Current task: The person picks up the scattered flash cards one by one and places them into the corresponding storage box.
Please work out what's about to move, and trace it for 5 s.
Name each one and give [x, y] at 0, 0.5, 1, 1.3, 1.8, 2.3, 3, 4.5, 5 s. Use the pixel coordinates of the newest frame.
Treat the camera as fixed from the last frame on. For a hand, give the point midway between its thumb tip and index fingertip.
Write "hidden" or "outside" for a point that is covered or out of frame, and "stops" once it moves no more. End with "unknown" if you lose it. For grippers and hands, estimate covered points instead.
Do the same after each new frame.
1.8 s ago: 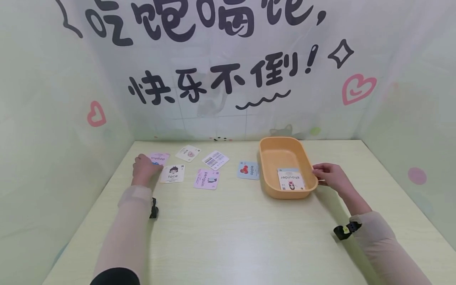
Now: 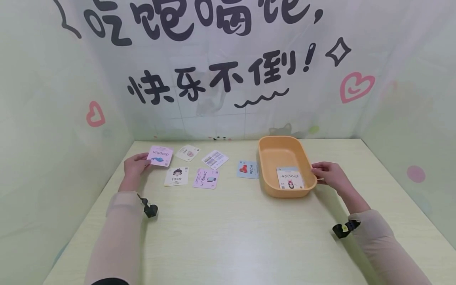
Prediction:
pink dolphin flash card: [160, 156] [167, 150] [178, 146] [187, 144] [203, 144] [218, 142] [238, 144] [267, 152] [277, 155]
left hand: [144, 158] [150, 152] [161, 147] [171, 146] [186, 144] [201, 142] [220, 142] [250, 148] [260, 150]

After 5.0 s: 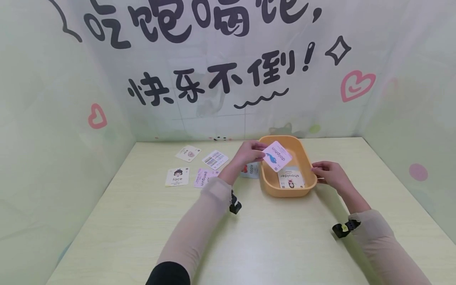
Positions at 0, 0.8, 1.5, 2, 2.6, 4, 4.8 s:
pink dolphin flash card: [276, 156] [288, 168] [290, 174] [291, 176] [291, 177] [289, 181] [289, 181]
left hand: [260, 151] [273, 161] [277, 167] [277, 168] [277, 167] [267, 156] [231, 154]

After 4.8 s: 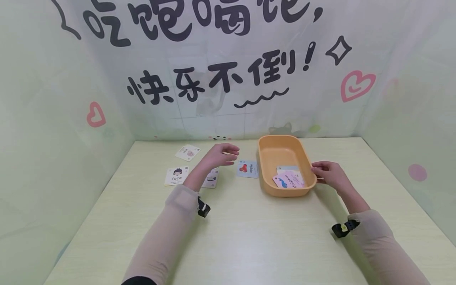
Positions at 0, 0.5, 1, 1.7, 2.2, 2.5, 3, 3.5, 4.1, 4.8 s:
left hand: [231, 153] [209, 155] [192, 157] [173, 160] [167, 164] [165, 168] [164, 174] stops

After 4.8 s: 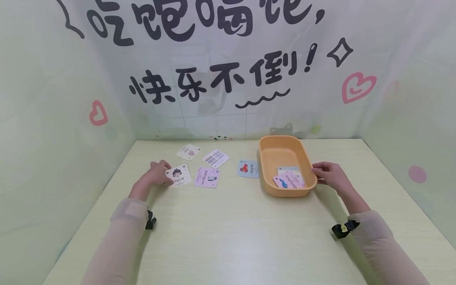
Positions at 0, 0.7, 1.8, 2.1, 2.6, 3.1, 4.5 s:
white face flash card: [178, 176] [178, 171] [184, 163] [188, 162] [196, 160] [209, 158] [239, 156]
left hand: [165, 175] [160, 169] [166, 160] [170, 159] [178, 157] [190, 154] [221, 150]

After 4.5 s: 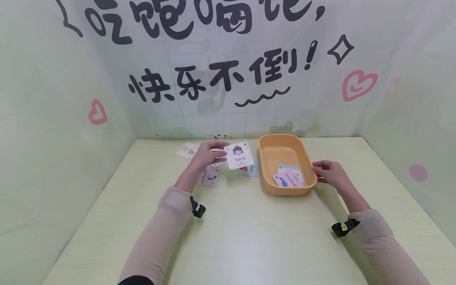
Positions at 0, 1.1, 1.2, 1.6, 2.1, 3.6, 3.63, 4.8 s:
white face flash card: [239, 155] [260, 161] [262, 161] [271, 164] [282, 169] [289, 179] [289, 179] [285, 181]
left hand: [220, 149] [243, 153] [245, 154] [254, 156] [267, 160] [275, 169] [275, 169] [245, 158]

